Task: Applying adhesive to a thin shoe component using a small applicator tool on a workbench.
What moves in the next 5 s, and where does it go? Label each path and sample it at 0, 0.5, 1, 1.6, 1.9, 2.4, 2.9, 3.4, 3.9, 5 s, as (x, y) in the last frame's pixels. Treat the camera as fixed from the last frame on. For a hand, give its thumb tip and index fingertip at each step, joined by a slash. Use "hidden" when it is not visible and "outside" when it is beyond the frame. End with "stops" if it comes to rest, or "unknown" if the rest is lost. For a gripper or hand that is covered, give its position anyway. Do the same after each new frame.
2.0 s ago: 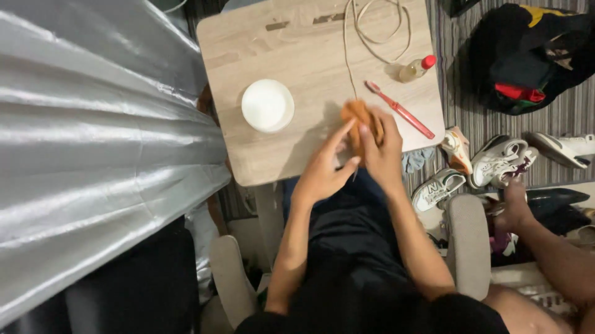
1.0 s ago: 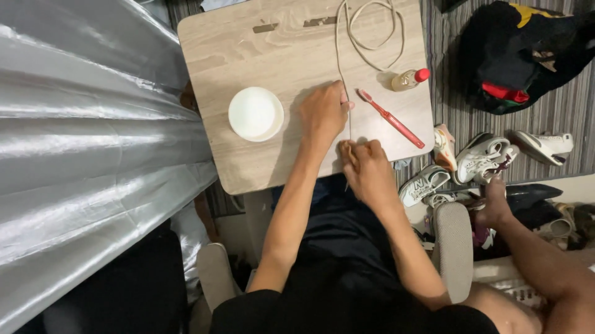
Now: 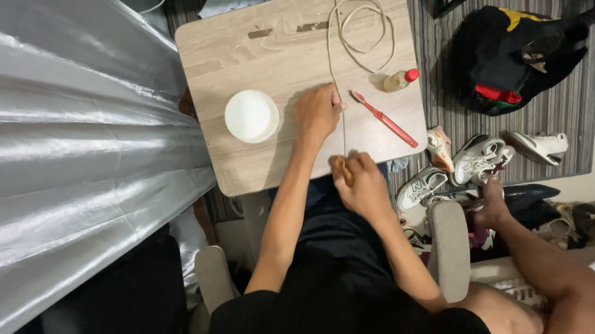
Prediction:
orange cloth: (342, 169) (339, 142) (342, 175) (363, 205) (347, 125) (339, 169) (339, 140) (343, 183) (337, 180) (287, 79)
beige shoelace: (338, 93) (332, 89) (334, 96) (334, 93) (334, 93) (335, 97) (334, 92) (334, 91) (331, 87) (322, 114)
left hand: (341, 105)/(335, 107) (333, 100)/(329, 100) (332, 99)/(330, 100) (328, 98)/(329, 99) (330, 99)/(329, 99) (331, 100)/(329, 101) (330, 99)/(330, 102) (331, 98)/(330, 101) (324, 82)/(326, 88) (324, 157)/(323, 144)
right hand: (336, 176)/(342, 165) (337, 139)/(340, 123) (342, 185)/(344, 166) (347, 189)/(347, 180) (348, 126)/(347, 111) (340, 158)/(342, 146) (342, 123)/(345, 111) (340, 171)/(341, 160) (338, 167)/(338, 156) (293, 90)/(291, 76)

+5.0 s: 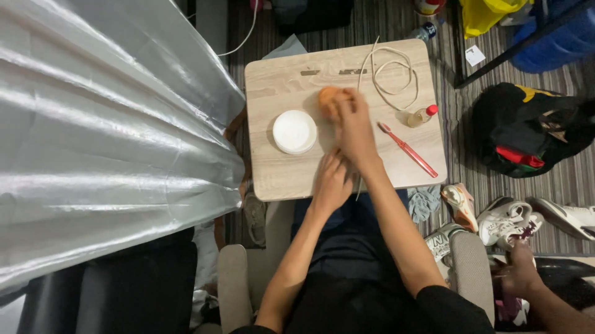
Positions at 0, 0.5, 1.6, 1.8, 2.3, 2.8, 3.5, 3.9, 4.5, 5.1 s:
orange cloth: (330, 99) (332, 112) stops
red toothbrush: (408, 150) (408, 150) (366, 172) (355, 180) (344, 189) (346, 192) (350, 191) (374, 173) (417, 185) (402, 189)
round white plastic jar: (295, 132) (295, 132) (299, 178) (299, 182) (300, 186) (301, 187) (303, 187) (293, 165) (287, 164) (294, 124)
left hand: (352, 169)/(352, 157) (322, 167)/(317, 161) (297, 207)/(262, 156) (281, 199)/(280, 156) (292, 206)/(288, 156) (292, 202)/(290, 160) (292, 201)/(294, 157) (284, 178)/(270, 145) (304, 179)/(264, 157) (312, 144)/(273, 124)
right hand: (333, 109)/(334, 97) (412, 153)/(418, 135) (394, 182)/(393, 182) (389, 187)/(386, 186) (376, 194)/(376, 187) (377, 196)/(376, 189) (380, 197)/(381, 189) (412, 187)/(409, 187) (419, 207)/(408, 197) (412, 206)/(412, 201)

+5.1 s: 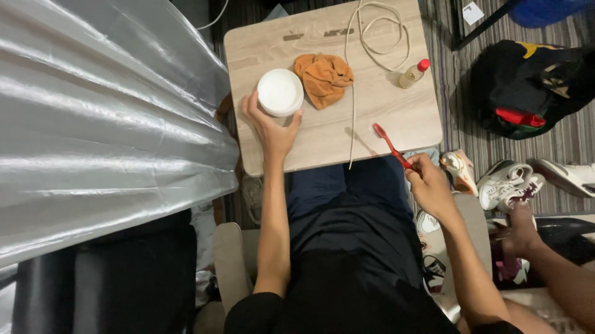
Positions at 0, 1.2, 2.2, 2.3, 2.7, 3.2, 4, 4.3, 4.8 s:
red toothbrush: (396, 153) (390, 137) (379, 134) (379, 130) (380, 150) (375, 136) (373, 143) (375, 137) (375, 150)
left hand: (300, 112)/(256, 92) (352, 131)/(354, 109) (363, 147)/(356, 100) (363, 147)/(356, 100) (364, 147)/(355, 99) (362, 147)/(354, 98) stops
right hand: (407, 171)/(407, 166) (398, 146)/(395, 150) (388, 140)/(388, 141) (388, 137)/(389, 139) (389, 160)/(390, 162) (381, 143)/(384, 150) (379, 152)/(383, 157) (380, 143)/(383, 149) (379, 156)/(384, 163)

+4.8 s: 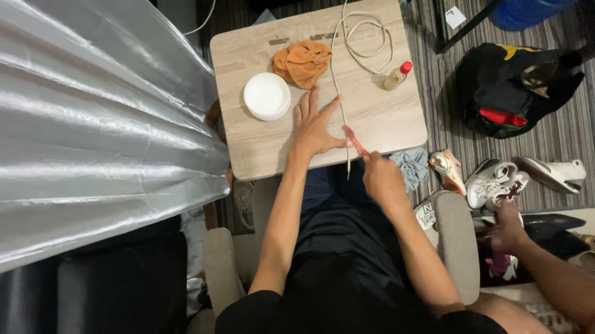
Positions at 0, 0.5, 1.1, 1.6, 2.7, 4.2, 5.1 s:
red toothbrush: (362, 151) (363, 151) (365, 148) (360, 133) (361, 140) (363, 136) (366, 144)
right hand: (366, 158)/(371, 164) (368, 157)/(373, 164) (370, 156)/(375, 160) (364, 139)/(369, 145) (365, 146)/(371, 153) (369, 143)/(374, 148) (374, 152)/(378, 149)

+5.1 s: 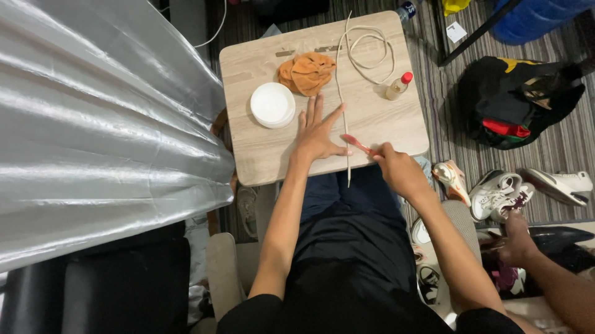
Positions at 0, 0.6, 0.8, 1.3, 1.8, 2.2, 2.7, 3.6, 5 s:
red toothbrush: (368, 150) (369, 145) (372, 139) (371, 148) (371, 148) (368, 128) (368, 132) (367, 132) (372, 142)
right hand: (377, 158)/(380, 156) (374, 151)/(372, 146) (376, 142)/(375, 140) (374, 151)/(372, 149) (375, 153)/(373, 149) (374, 133)/(373, 129) (374, 136)/(373, 133) (373, 137)/(372, 134) (379, 147)/(378, 144)

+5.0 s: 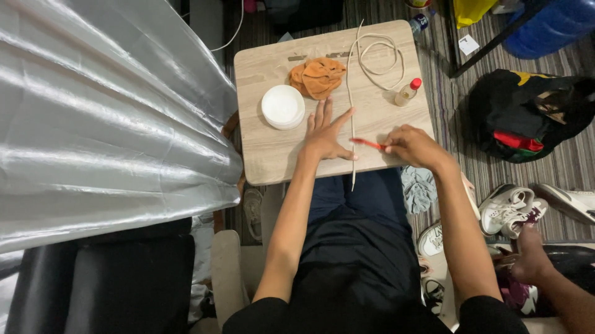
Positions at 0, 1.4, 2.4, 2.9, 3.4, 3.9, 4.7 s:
left hand: (356, 162)/(352, 109) (356, 162)/(352, 108) (356, 161)/(352, 109) (355, 161)/(352, 109) (357, 161)/(353, 108) (359, 158)/(352, 109) (356, 156)/(349, 123)
right hand: (387, 151)/(385, 149) (386, 148)/(385, 144) (387, 158)/(385, 156) (387, 160)/(384, 156) (381, 143)/(381, 140) (396, 145)/(391, 139) (380, 165)/(373, 151)

